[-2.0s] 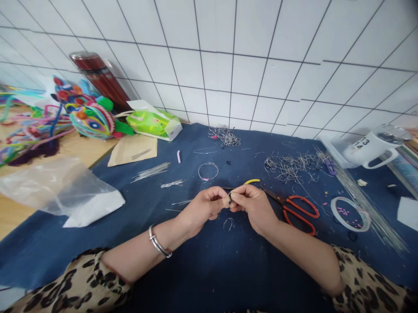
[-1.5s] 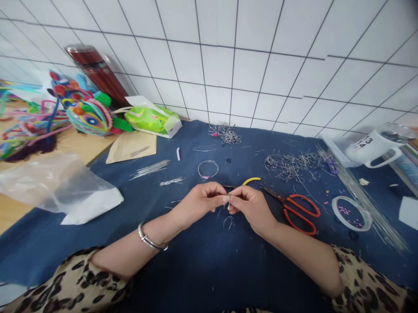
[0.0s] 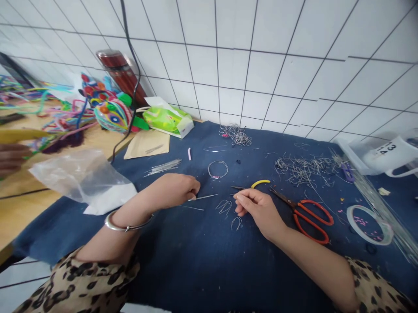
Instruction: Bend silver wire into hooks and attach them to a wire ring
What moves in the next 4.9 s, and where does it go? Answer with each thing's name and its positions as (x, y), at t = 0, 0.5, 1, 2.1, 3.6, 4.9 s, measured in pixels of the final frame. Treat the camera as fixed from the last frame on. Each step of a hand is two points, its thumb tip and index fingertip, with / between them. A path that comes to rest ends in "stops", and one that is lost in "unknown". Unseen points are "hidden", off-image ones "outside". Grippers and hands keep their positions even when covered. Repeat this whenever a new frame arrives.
short silver wire piece: (206, 197) (206, 197) (206, 197) (206, 197) hidden (237, 196)
left hand: (195, 193)/(194, 197) (192, 193)/(194, 198) (210, 204)/(212, 209) (192, 193)/(192, 200) (221, 200)/(217, 203) (235, 194)/(235, 198)
right hand: (240, 196)/(236, 199) (239, 198)/(235, 201) (238, 204)/(232, 196) (235, 205)/(231, 205) (241, 203)/(233, 199) (241, 198)/(239, 198)

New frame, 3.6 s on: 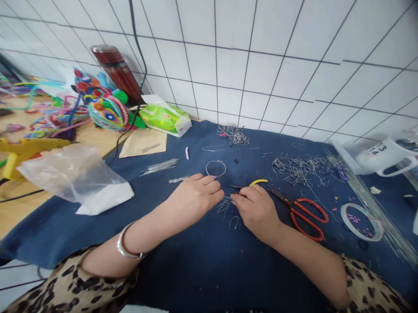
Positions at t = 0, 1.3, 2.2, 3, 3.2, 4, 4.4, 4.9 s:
short silver wire piece: hidden (235, 194) (237, 197) (237, 198) (236, 199) (236, 202) (237, 201) (226, 192)
thin black rod: hidden hidden hidden hidden (237, 200) (237, 203) (238, 200) (241, 190)
left hand: (219, 198)/(215, 201) (233, 192)/(233, 196) (239, 196)/(233, 200) (237, 198)/(236, 199) (236, 199)/(234, 201) (237, 201)/(234, 205) (237, 200)/(234, 203) (228, 190)/(228, 186)
right hand: (238, 201)/(231, 197) (239, 196)/(237, 197) (243, 194)/(240, 195) (240, 196)/(238, 197) (239, 198)/(237, 199) (241, 198)/(238, 201) (240, 200)/(238, 202) (254, 191)/(246, 189)

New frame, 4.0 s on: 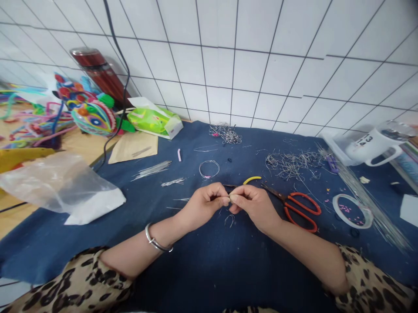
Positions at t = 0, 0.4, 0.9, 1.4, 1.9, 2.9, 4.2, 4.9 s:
yellow-handled pliers: (246, 182) (246, 182) (246, 182) (244, 195) (243, 194) (237, 193) (237, 198) (238, 201)
short silver wire piece: (229, 200) (230, 199) (219, 191) (215, 185) (210, 184) (211, 187) (214, 193) (216, 198)
thin black rod: (230, 201) (231, 198) (233, 188) hidden hidden hidden hidden hidden
left hand: (229, 199)/(227, 203) (229, 198)/(227, 201) (220, 189)/(221, 185) (214, 182)/(216, 177) (210, 178)/(212, 181) (212, 181)/(212, 184) (208, 184)/(214, 189) (212, 194)/(221, 198)
right hand: (233, 196)/(231, 199) (233, 198)/(230, 200) (245, 188)/(238, 186) (248, 201)/(244, 189) (240, 199)/(243, 191) (239, 199)/(238, 186) (239, 201)/(238, 193) (238, 205)/(237, 199)

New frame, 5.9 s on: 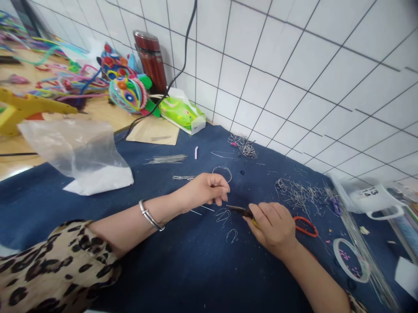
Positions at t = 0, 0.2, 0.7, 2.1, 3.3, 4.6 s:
left hand: (228, 190)/(229, 192) (230, 193)/(230, 196) (231, 197)/(231, 199) (226, 198)/(231, 202) (229, 199)/(234, 200) (226, 209)/(228, 210)
right hand: (250, 219)/(250, 206) (249, 219)/(249, 207) (248, 220)/(248, 208) (245, 222)/(246, 214) (245, 221)/(247, 216) (251, 213)/(251, 207)

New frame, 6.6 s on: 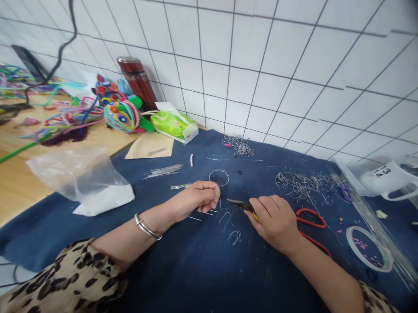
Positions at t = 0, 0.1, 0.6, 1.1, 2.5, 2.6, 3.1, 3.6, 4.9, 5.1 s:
yellow-handled pliers: (250, 209) (248, 209) (244, 214) (243, 216) (246, 216) (246, 216) (246, 212) (241, 215) stops
U-shaped silver wire piece: (219, 199) (220, 199) (221, 202) (221, 205) (224, 208) (224, 208) (226, 203) (225, 206) stops
left hand: (218, 196)/(217, 200) (216, 198)/(216, 201) (217, 200)/(216, 205) (218, 202)/(217, 207) (224, 201)/(226, 208) (225, 200)/(226, 208) (224, 193)/(225, 199) (223, 195)/(224, 201) stops
right hand: (252, 214)/(250, 201) (251, 215)/(249, 202) (249, 219)/(245, 208) (250, 219)/(245, 209) (244, 222)/(243, 216) (245, 222)/(244, 217) (245, 216)/(246, 209) (248, 217)/(243, 208) stops

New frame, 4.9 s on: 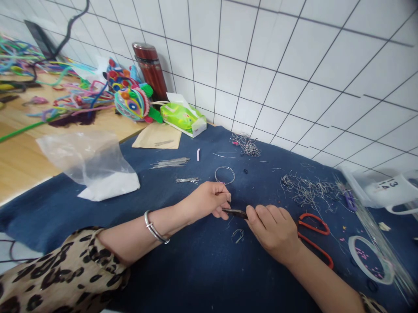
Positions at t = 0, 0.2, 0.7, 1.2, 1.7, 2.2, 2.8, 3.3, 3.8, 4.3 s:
yellow-handled pliers: (246, 216) (245, 216) (245, 216) (245, 216) (245, 218) (245, 217) (244, 217) (245, 218) (246, 221) (250, 223)
left hand: (232, 196)/(231, 201) (232, 196)/(231, 200) (231, 197)/(231, 202) (232, 196)/(230, 202) (230, 193)/(229, 200) (231, 196)/(230, 202) (232, 197)/(230, 204) (233, 197)/(232, 205) (233, 202)/(235, 208) (231, 206)/(235, 210)
right hand: (253, 219)/(248, 209) (252, 219)/(248, 209) (252, 219)/(247, 209) (252, 220)/(248, 210) (251, 222)/(248, 212) (252, 221)/(249, 210) (253, 221)/(248, 211) (251, 222)/(248, 214) (248, 226)/(248, 218) (247, 229)/(247, 223)

